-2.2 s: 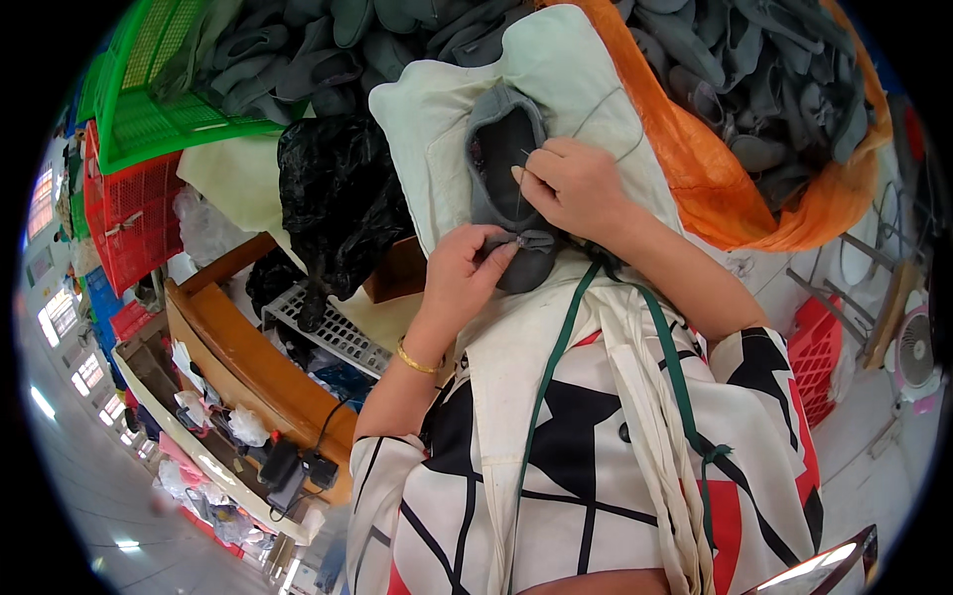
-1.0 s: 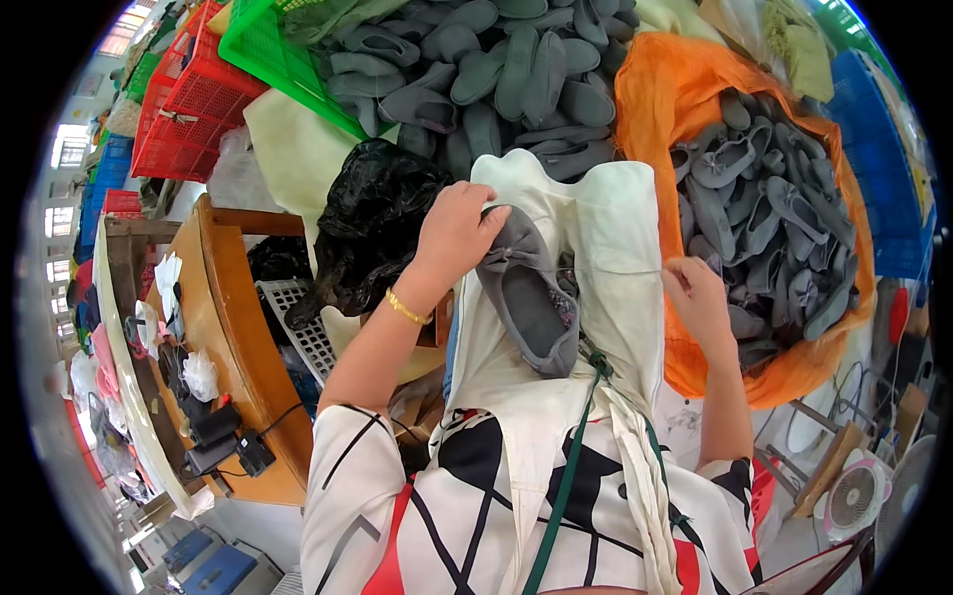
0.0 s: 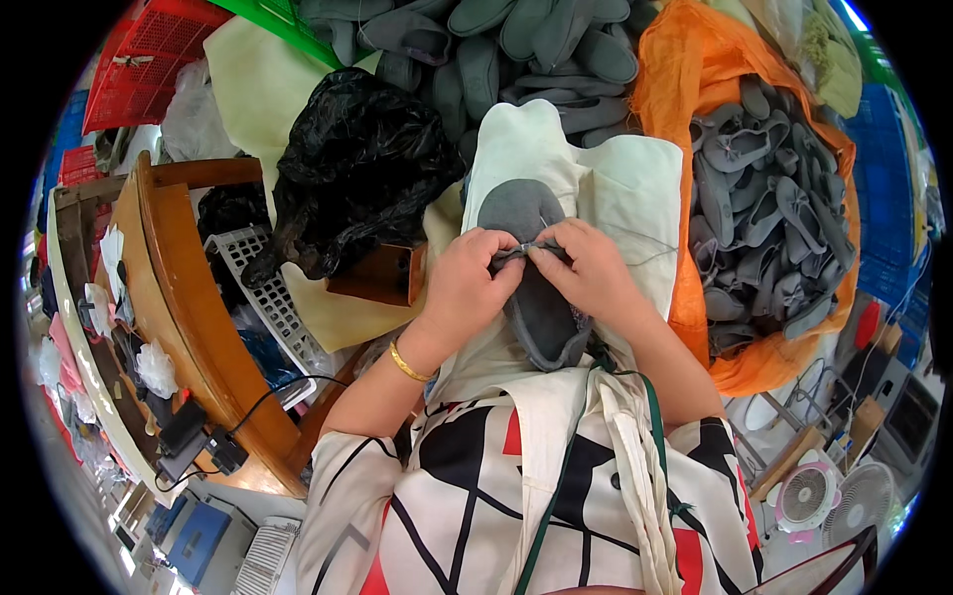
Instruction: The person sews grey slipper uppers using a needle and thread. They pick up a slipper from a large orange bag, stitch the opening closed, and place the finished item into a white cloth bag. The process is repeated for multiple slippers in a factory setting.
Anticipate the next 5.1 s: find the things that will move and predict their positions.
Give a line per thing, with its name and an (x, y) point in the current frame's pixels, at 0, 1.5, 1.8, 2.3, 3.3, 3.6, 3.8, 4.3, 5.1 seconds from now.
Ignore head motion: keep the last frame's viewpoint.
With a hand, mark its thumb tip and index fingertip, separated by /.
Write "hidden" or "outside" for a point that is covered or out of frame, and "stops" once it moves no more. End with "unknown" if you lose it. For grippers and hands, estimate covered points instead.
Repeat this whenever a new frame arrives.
sewing needle with thread: (539, 245) (619, 259) (688, 293) (562, 248) (528, 247) (526, 244) (521, 242) stops
left hand: (518, 264)/(509, 249) (501, 230)/(495, 225) (531, 251)/(517, 229) (525, 227)/(498, 226) (505, 229)/(492, 233) (507, 228)/(497, 237) (505, 227)/(498, 237) (506, 227)/(502, 237) (506, 222)/(511, 231)
right hand: (536, 259)/(543, 244) (664, 252)/(635, 266) (696, 299)/(689, 296) (583, 255)/(575, 251) (545, 267)/(541, 260) (543, 258)/(539, 251) (540, 251)/(537, 247) (542, 253)/(541, 246) (536, 242)/(539, 235)

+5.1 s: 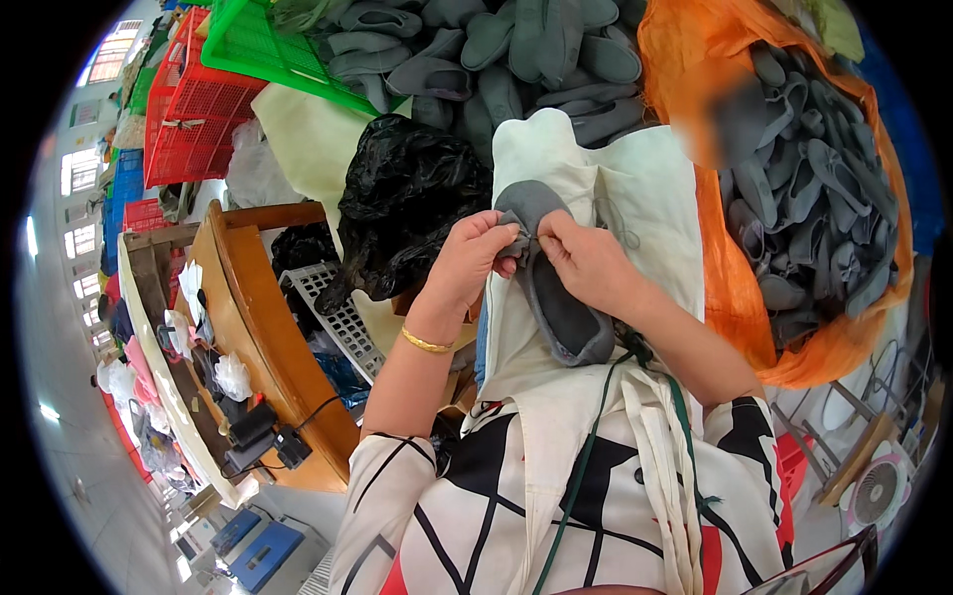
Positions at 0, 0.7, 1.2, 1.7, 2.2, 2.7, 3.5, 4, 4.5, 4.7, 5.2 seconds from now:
grey slipper with bow: (554, 280) (558, 281) (560, 273) (558, 275) (565, 280) (546, 278) (589, 353) (582, 328) (579, 336) (580, 332) (584, 326)
sewing needle with thread: (533, 235) (534, 211) (862, 272) (584, 225) (533, 199) (579, 263) (652, 319) (611, 311) (603, 295) (601, 281) (599, 290)
left hand: (517, 225)/(523, 232) (526, 227)/(527, 236) (531, 225)/(529, 232) (530, 249)/(534, 228) (544, 248)/(527, 218) (542, 236)/(556, 213) (628, 304)/(598, 319) (605, 292)/(601, 299) (600, 304)/(589, 311) (597, 291)/(590, 298) (591, 296)/(583, 297)
right hand: (546, 239)/(549, 233) (545, 183)/(543, 199) (873, 276)/(872, 281) (606, 245)/(598, 222) (579, 162)/(560, 187) (619, 234)/(607, 266) (653, 332)/(669, 319) (721, 378)/(720, 368) (624, 299)/(624, 298) (624, 301)/(622, 298) (728, 283)/(726, 285)

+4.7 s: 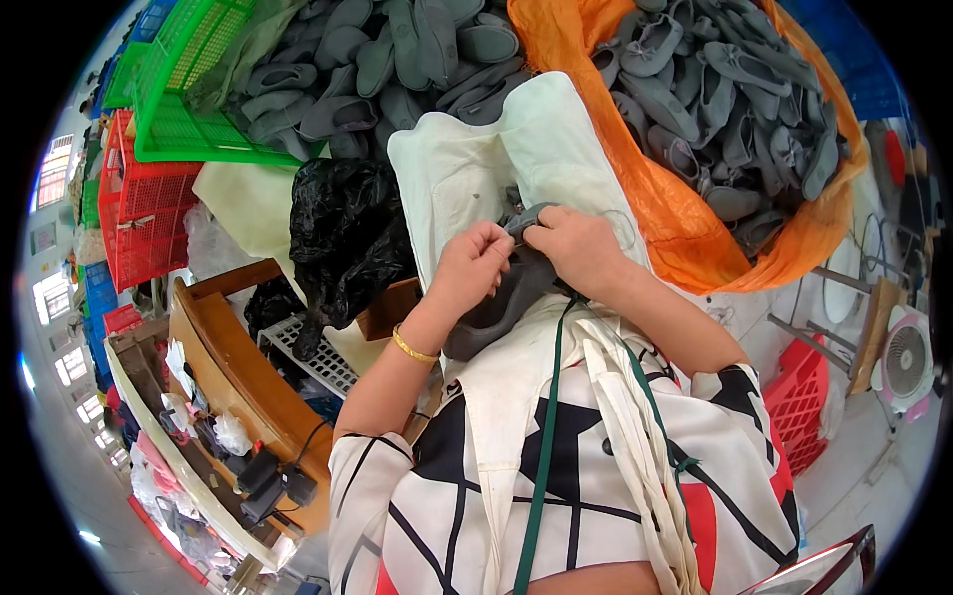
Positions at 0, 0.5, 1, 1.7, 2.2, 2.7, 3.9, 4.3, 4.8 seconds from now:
grey slipper with bow: (511, 289) (515, 283) (524, 277) (529, 272) (522, 280) (527, 268) (532, 273) (533, 274) (525, 277)
sewing needle with thread: (515, 235) (517, 244) hidden hidden (530, 232) (564, 274) (544, 243) (783, 208) (811, 214)
left hand: (513, 245)/(510, 254) (512, 252)/(505, 257) (533, 258)/(519, 233) (531, 244)/(524, 234) (524, 238)/(516, 244) (552, 270)/(537, 283) (534, 267)/(533, 264) (530, 257)/(527, 253) (531, 251)/(526, 248)
right hand: (542, 245)/(539, 243) (647, 195)/(646, 199) (781, 213)/(777, 220) (837, 259)/(838, 253) (596, 252)/(595, 230) (576, 288)/(583, 279) (556, 232)/(557, 236) (800, 208)/(801, 218) (838, 226)/(834, 231)

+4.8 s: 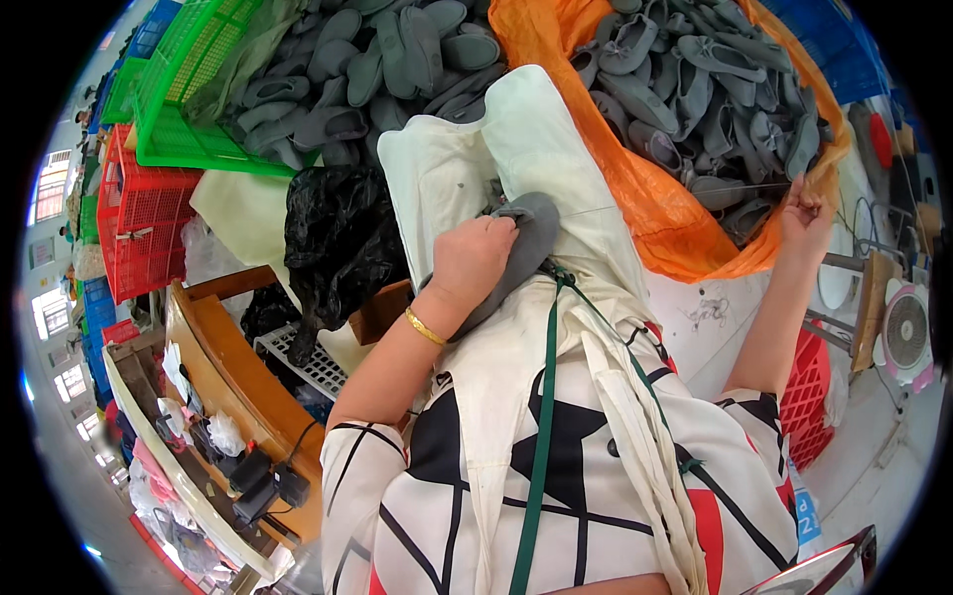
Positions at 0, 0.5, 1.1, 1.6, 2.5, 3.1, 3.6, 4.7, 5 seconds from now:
sewing needle with thread: (792, 187) (875, 177) (508, 211) (506, 213) (509, 220) (513, 219) hidden hidden hidden
small metal scissors: hidden hidden (550, 269) (552, 268) (527, 226) (544, 269) hidden hidden hidden
left hand: (513, 235)/(508, 232) (517, 228)/(513, 232) (506, 219)/(502, 220) (504, 215)/(504, 220) (508, 220)/(509, 225) (508, 227)/(511, 230) (496, 253)/(497, 257) (529, 262)/(532, 259) (513, 270)/(523, 254)
right hand: (821, 196)/(816, 200) (892, 177)/(889, 177) (563, 229)/(564, 223) (564, 286)/(577, 267) (531, 236)/(553, 228) (554, 260)/(561, 238) (626, 216)/(623, 220) (579, 222)/(578, 206) (566, 234)/(562, 220)

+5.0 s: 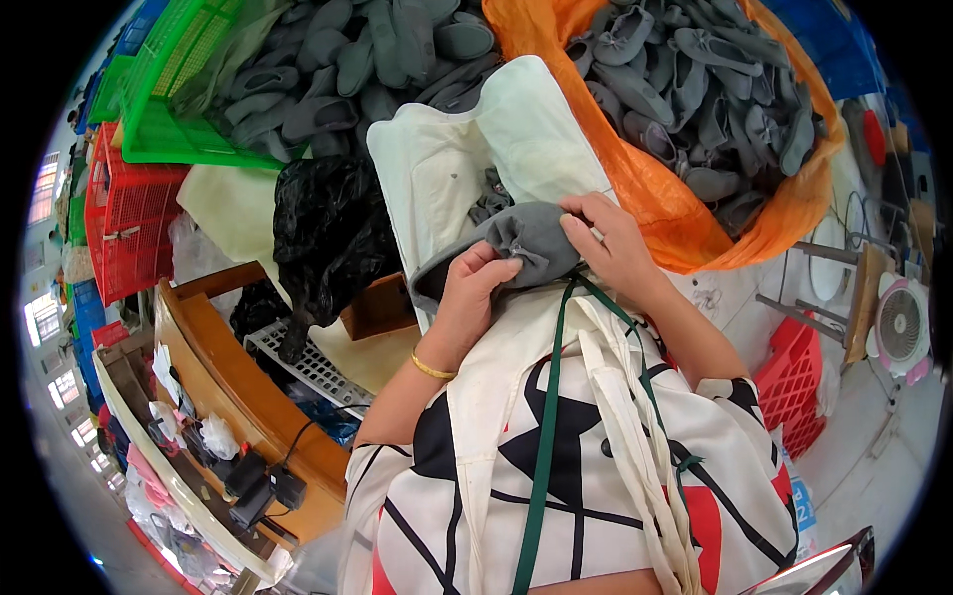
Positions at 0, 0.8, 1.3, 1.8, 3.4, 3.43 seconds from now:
grey slipper with bow: (499, 256) (527, 170) hidden hidden hidden hidden
sewing needle with thread: hidden hidden (591, 155) (544, 180) (504, 246) (505, 247)
small grey fabric bow: hidden hidden hidden (482, 167) (503, 252) (503, 252)
left hand: (514, 261)/(523, 244) (515, 211)/(515, 213) (472, 192)/(474, 190) (472, 174)/(471, 165) (484, 264)/(485, 243) (485, 264)/(485, 244)
right hand: (568, 223)/(564, 209) (602, 182)/(600, 186) (600, 155)/(591, 155) (553, 178)/(545, 184) (527, 247)/(516, 245) (528, 248)/(516, 246)

